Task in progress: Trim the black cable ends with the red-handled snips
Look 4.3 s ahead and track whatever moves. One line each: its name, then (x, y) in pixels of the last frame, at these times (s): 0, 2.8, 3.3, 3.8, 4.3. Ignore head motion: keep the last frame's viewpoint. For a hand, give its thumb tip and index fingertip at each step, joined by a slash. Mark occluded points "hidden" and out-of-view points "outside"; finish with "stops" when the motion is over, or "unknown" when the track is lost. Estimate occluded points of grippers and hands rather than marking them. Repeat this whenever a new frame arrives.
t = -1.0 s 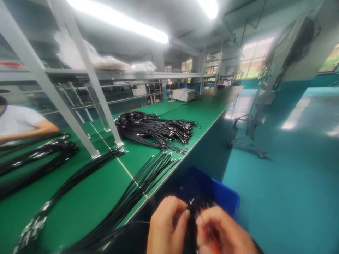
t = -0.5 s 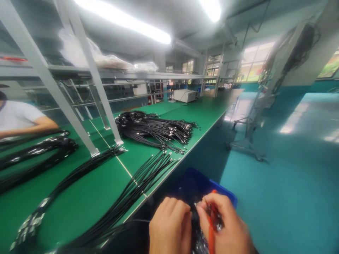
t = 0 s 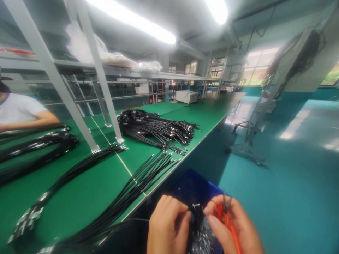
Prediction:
red-handled snips: hidden hidden (224, 208) (227, 209) (231, 204)
black cable with metal tip: (192, 209) (181, 204) hidden hidden hidden
black cable with metal tip: hidden hidden hidden (179, 172) (205, 202)
left hand: (184, 209)/(188, 218) (184, 209)/(179, 213) (142, 196)/(146, 195) (170, 184)/(172, 178) (206, 203)/(198, 213)

